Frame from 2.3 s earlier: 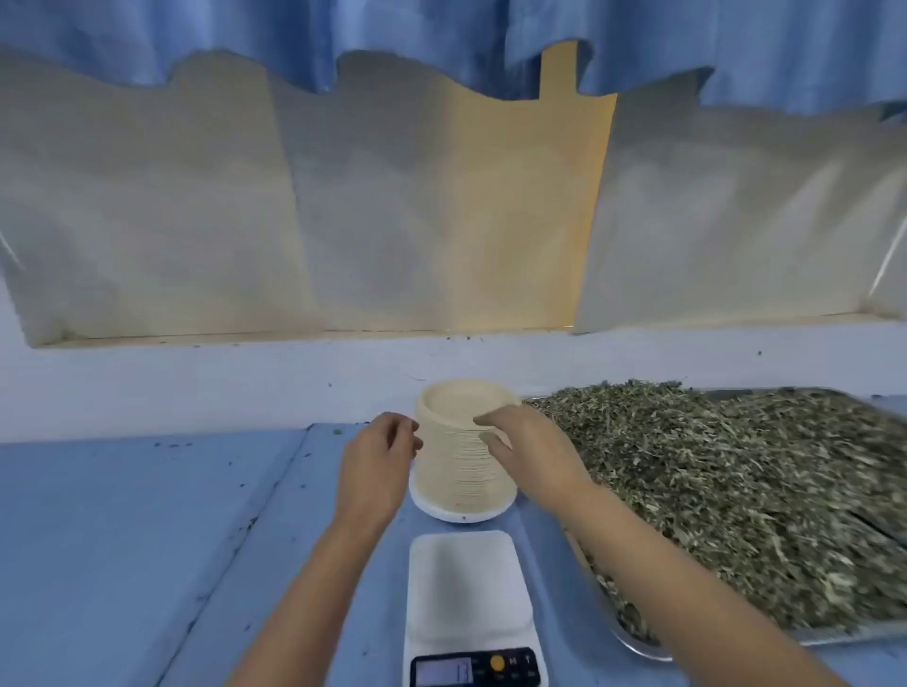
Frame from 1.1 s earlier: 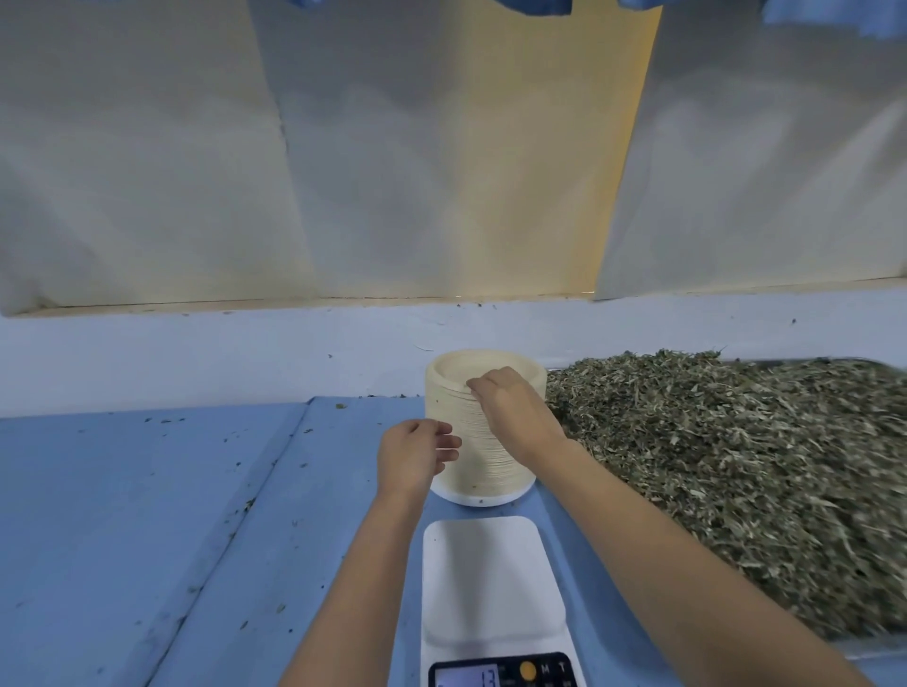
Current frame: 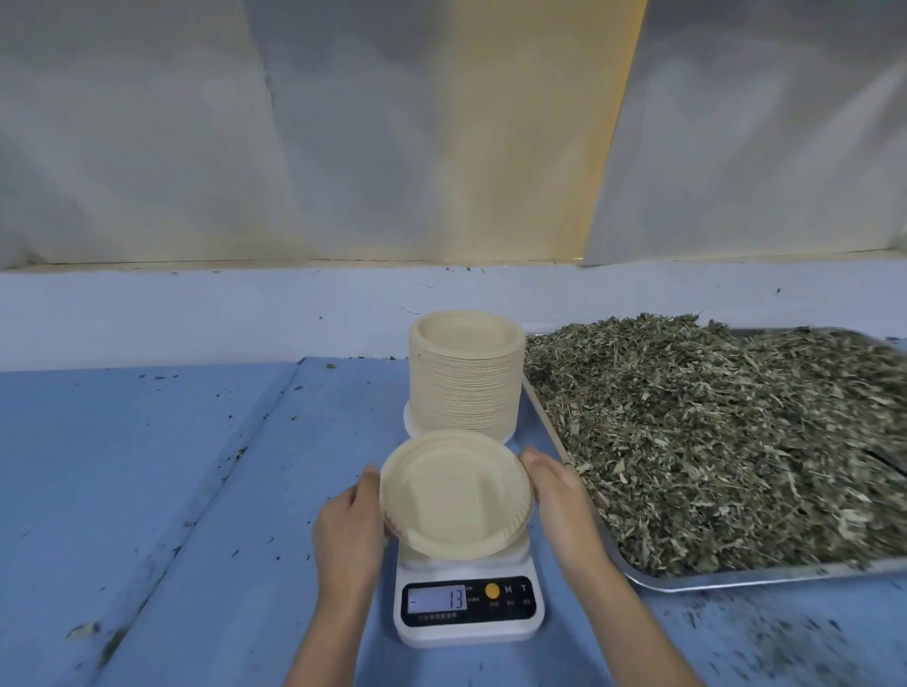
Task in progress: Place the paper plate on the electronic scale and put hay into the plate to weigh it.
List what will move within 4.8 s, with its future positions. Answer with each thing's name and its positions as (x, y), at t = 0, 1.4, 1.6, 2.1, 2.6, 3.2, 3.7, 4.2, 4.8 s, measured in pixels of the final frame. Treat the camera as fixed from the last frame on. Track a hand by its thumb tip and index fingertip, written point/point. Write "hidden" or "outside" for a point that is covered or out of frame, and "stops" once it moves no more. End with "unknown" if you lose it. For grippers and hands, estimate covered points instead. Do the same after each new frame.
beige paper plate: (456, 492) (461, 515) stops
handful of dried hay: hidden hidden (604, 457) (615, 425) (602, 419) (554, 402) (463, 469) (460, 479) (466, 477)
left hand: (369, 466)/(389, 508) (531, 474)/(563, 491) (522, 475)/(555, 491) (537, 476)/(569, 494) (512, 473)/(546, 483) (418, 449)/(449, 436) (379, 455)/(396, 432) (385, 459)/(404, 437) (390, 453)/(410, 432)
right hand: (524, 459)/(525, 469) (593, 478)/(572, 442) (602, 476)/(580, 458) (622, 416)/(617, 402) (618, 412)/(621, 399) (565, 387)/(571, 371) (466, 481)/(448, 447) (465, 434)/(454, 421) (472, 417)/(466, 405)

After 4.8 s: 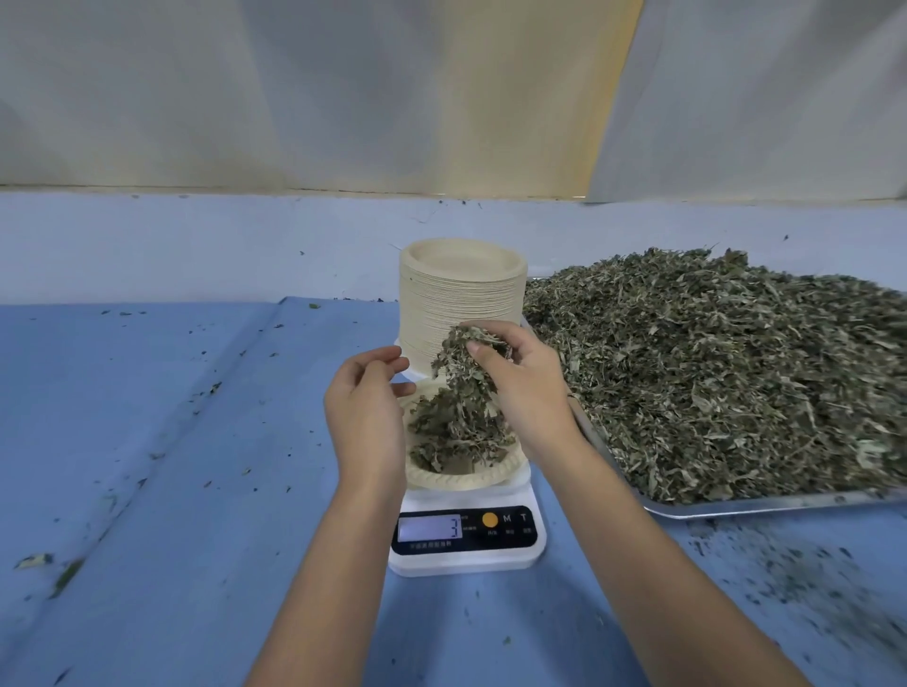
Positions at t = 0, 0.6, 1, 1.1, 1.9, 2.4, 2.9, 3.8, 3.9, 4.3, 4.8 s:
handful of dried hay: (463, 399) (463, 395) (435, 374) (433, 380) (461, 428) stops
left hand: (378, 373)/(400, 349) (391, 359)/(407, 342) (392, 339)/(438, 324) (400, 344)/(430, 332) (380, 370)/(392, 356) (383, 373)/(391, 358) (392, 373)/(404, 359) (382, 369)/(393, 357) stops
right hand: (471, 336)/(465, 320) (473, 333)/(468, 313) (433, 354)/(423, 334) (430, 368)/(411, 344) (447, 370)/(438, 354) (473, 350)/(446, 338) (463, 366)/(469, 338) (473, 337)/(475, 328) (471, 342)/(472, 332) (458, 366)/(461, 358) (462, 353)/(469, 344)

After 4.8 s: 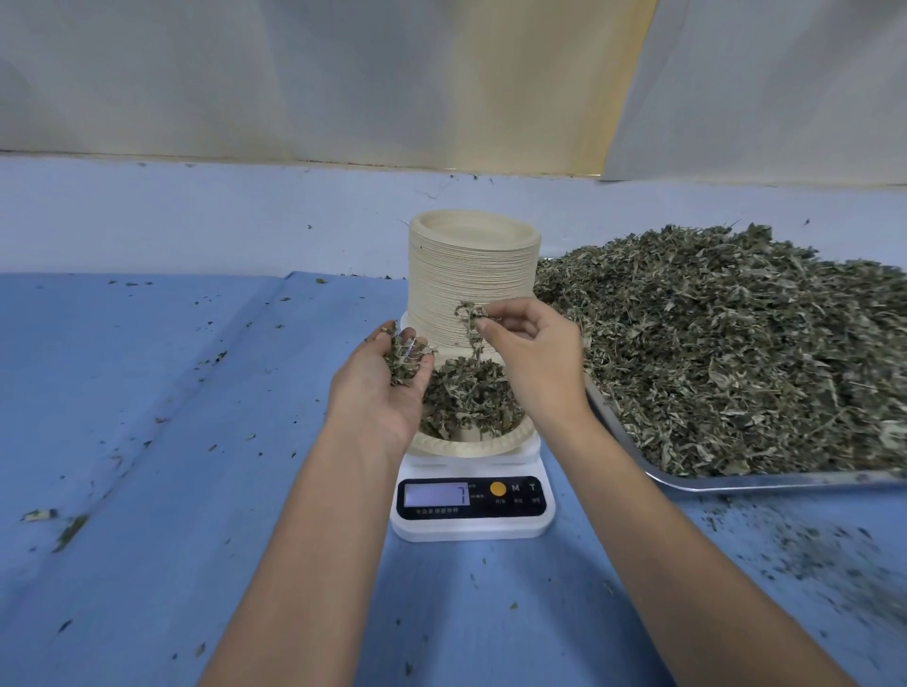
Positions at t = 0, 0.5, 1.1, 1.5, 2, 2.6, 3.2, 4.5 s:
beige paper plate: (471, 405) (471, 405) (471, 405) (471, 405) (471, 405) (471, 405) (458, 395) (314, 295)
handful of dried hay: (471, 397) (471, 397) (471, 397) (471, 397) (471, 397) (471, 397) (464, 390) (321, 292)
left hand: (391, 336)/(403, 323) (401, 329)/(415, 317) (615, 320)/(622, 306) (657, 288)/(644, 308) (640, 305)/(645, 323) (374, 325)/(368, 304) (387, 367)/(373, 337) (305, 322)/(305, 325)
right hand: (473, 319)/(482, 309) (492, 305)/(501, 294) (631, 324)/(626, 311) (678, 334)/(663, 310) (660, 331)/(636, 312) (541, 341)/(531, 323) (528, 358)/(511, 327) (353, 310)/(357, 317)

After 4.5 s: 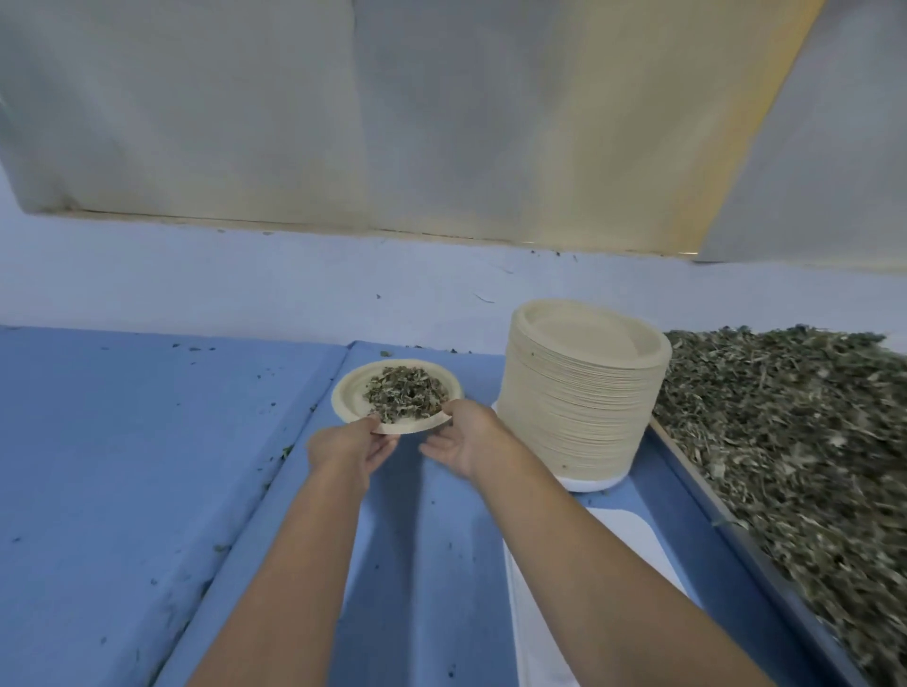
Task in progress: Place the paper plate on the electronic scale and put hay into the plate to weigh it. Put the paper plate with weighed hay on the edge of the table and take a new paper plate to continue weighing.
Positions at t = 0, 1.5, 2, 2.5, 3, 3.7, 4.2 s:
beige paper plate: (397, 395) (422, 360) stops
beige paper plate: (590, 334) (590, 334) (590, 334) (584, 332) (591, 334) (574, 352) (602, 492)
handful of dried hay: (405, 392) (426, 357) (430, 360) stops
left hand: (383, 423)/(383, 427) (414, 369)/(426, 367) (442, 359)/(471, 353) (503, 424)/(520, 418) (486, 467)/(474, 439) (487, 401)/(518, 416) (512, 479)/(519, 489)
right hand: (439, 412)/(437, 415) (426, 377)/(425, 378) (459, 366)/(447, 371) (595, 347)/(580, 332) (591, 352)/(585, 360) (591, 443)/(568, 407) (678, 464)/(667, 411)

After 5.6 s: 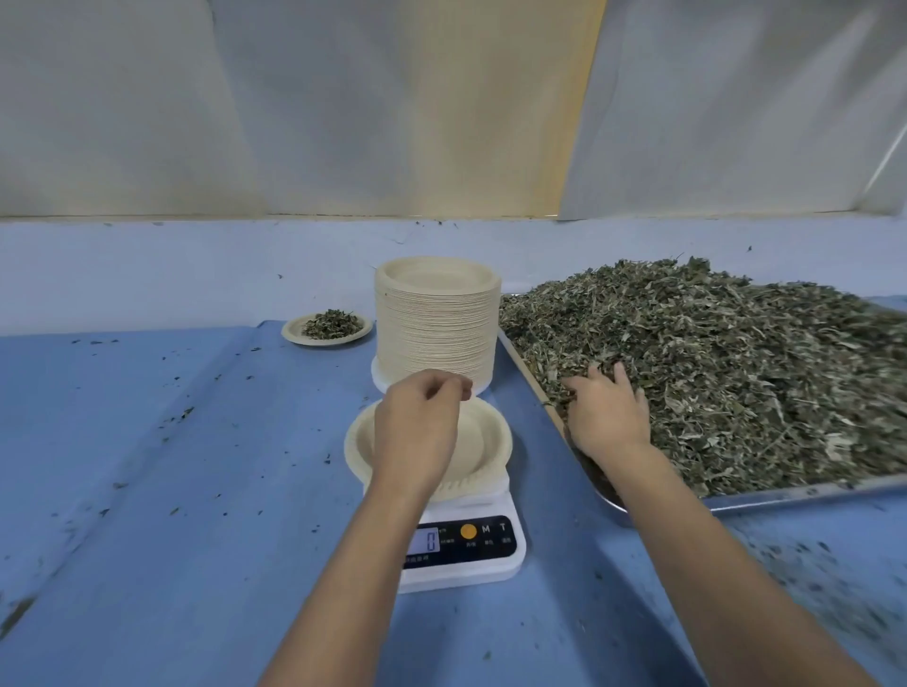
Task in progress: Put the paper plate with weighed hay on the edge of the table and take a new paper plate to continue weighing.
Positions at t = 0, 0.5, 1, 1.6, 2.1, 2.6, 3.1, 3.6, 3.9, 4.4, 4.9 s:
handful of dried hay: hidden (581, 416) (581, 384) (528, 345) (406, 414) (422, 416) (416, 410) (414, 412) (421, 443) stops
left hand: (454, 378)/(479, 382) (511, 385)/(540, 391) (552, 366)/(561, 381) (441, 338)/(455, 343) (339, 366)/(356, 356) (356, 361)/(371, 342) (367, 367)/(380, 350) (362, 370)/(379, 351) (360, 369)/(377, 353) (363, 366)/(381, 353) (367, 370)/(387, 352)
right hand: (572, 402)/(564, 379) (602, 421)/(583, 412) (609, 386)/(584, 363) (546, 350)/(520, 321) (427, 400)/(407, 383) (430, 362)/(423, 353) (436, 340)/(426, 324) (431, 342)/(425, 327) (420, 352)/(416, 367) (433, 342)/(432, 362) (437, 359)/(436, 346)

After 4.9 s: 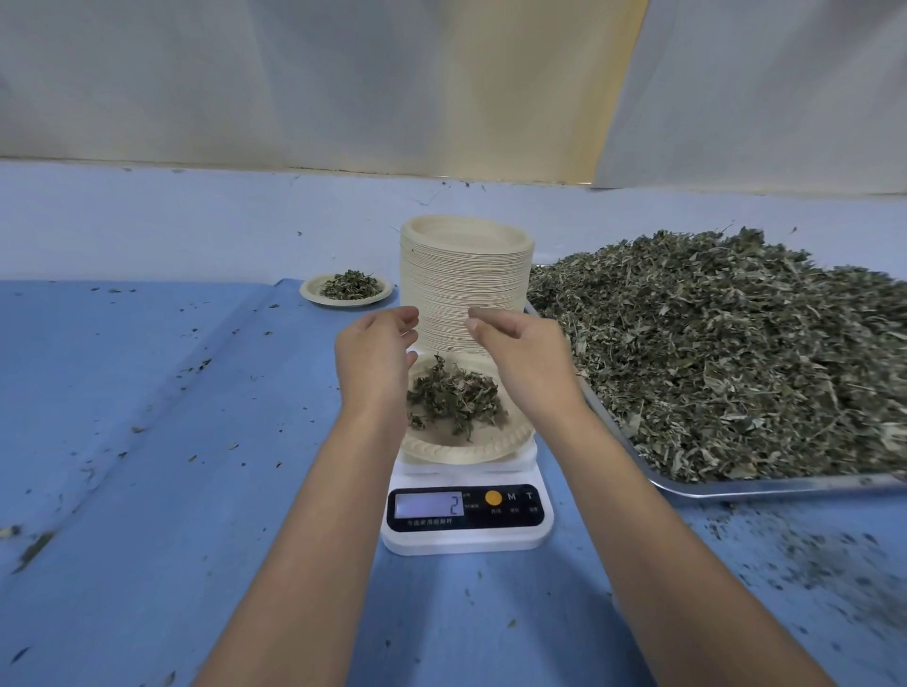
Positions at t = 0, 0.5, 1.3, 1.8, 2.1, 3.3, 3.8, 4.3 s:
handful of dried hay: hidden hidden hidden (604, 345) (602, 367) (517, 291) (464, 320) (448, 308)
left hand: (395, 326)/(417, 308) (465, 325)/(499, 311) (493, 325)/(530, 311) (486, 327)/(520, 313) (491, 329)/(523, 317) (443, 285)/(444, 280) (423, 271)/(424, 263) (429, 292)/(432, 284)
right hand: (469, 319)/(468, 306) (595, 346)/(582, 334) (602, 350)/(585, 313) (584, 356)/(595, 347) (587, 381)/(580, 361) (519, 274)/(523, 256) (458, 307)/(457, 290) (446, 316)/(431, 287)

